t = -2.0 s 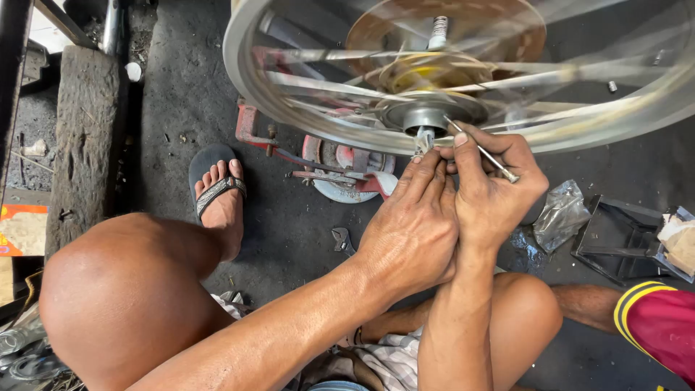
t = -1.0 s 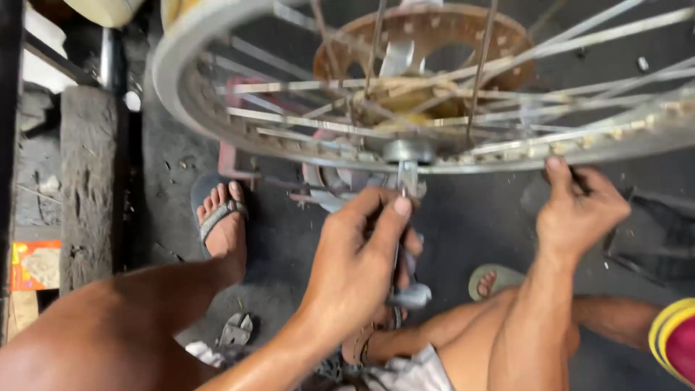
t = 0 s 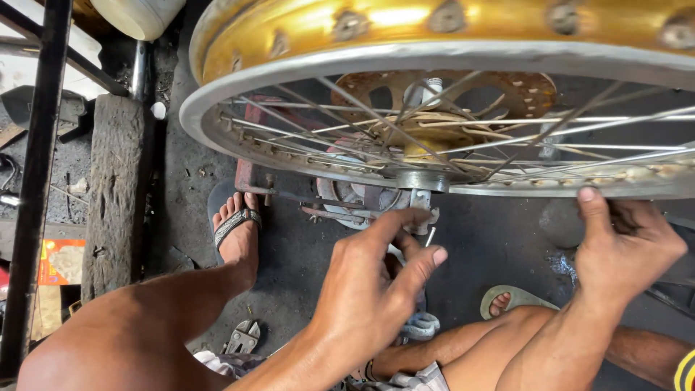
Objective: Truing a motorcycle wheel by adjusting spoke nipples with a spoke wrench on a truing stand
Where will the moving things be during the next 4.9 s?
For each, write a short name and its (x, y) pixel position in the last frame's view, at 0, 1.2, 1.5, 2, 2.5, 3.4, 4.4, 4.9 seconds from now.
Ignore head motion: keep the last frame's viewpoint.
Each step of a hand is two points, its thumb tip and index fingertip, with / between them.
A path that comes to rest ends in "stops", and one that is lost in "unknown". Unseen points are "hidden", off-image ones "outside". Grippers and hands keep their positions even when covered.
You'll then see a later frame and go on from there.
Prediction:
loose metal spoke with nipple: (428, 241) hidden hidden (478, 322) (501, 318) (491, 241) (486, 234) (485, 234)
left hand: (437, 253)/(429, 220) (443, 320)/(482, 292) (453, 342)/(486, 296) (504, 315)/(505, 289) (495, 298)/(475, 256) (461, 327)/(473, 255) stops
right hand: (583, 186)/(591, 199) (650, 63)/outside outside (478, 304)/(498, 296) (494, 304)/(511, 295) (476, 228)/(484, 235) (469, 223)/(482, 231) (471, 221)/(480, 229)

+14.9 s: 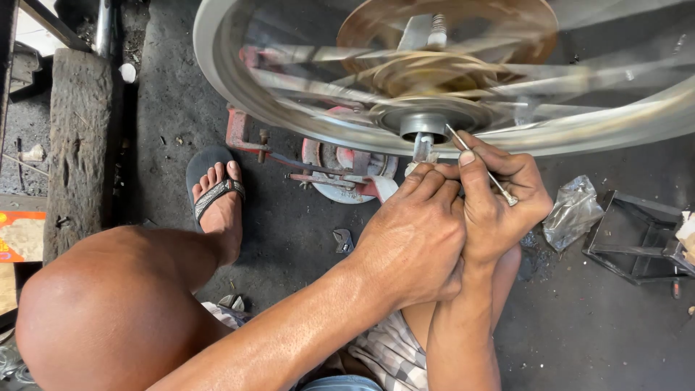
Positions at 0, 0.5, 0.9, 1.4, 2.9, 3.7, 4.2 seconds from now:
loose metal spoke with nipple: (481, 164) (481, 164) (483, 165) (482, 165) (512, 179) (416, 148) (417, 138)
left hand: (469, 256)/(472, 187) (471, 254)/(470, 192) (468, 256)/(468, 197) (468, 256)/(470, 191) (463, 271)/(463, 213) (409, 155)/(421, 166) (406, 149)/(413, 157)
right hand: (469, 153)/(475, 161) (470, 154)/(475, 159) (471, 153)/(476, 160) (471, 153)/(475, 159) (497, 161)/(503, 169) outside outside/(671, 21)

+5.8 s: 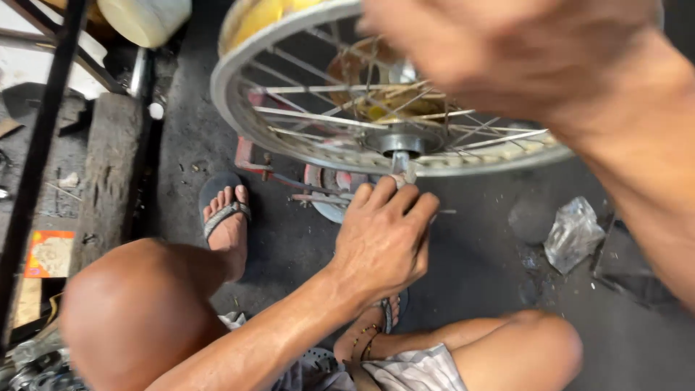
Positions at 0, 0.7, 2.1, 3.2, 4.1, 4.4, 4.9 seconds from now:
loose metal spoke with nipple: (440, 212) (464, 256) (480, 183) (456, 173) stops
left hand: (421, 229)/(426, 209) (457, 216)/(458, 206) (433, 229)/(429, 178) (441, 225)/(435, 181) (436, 218)/(433, 183) stops

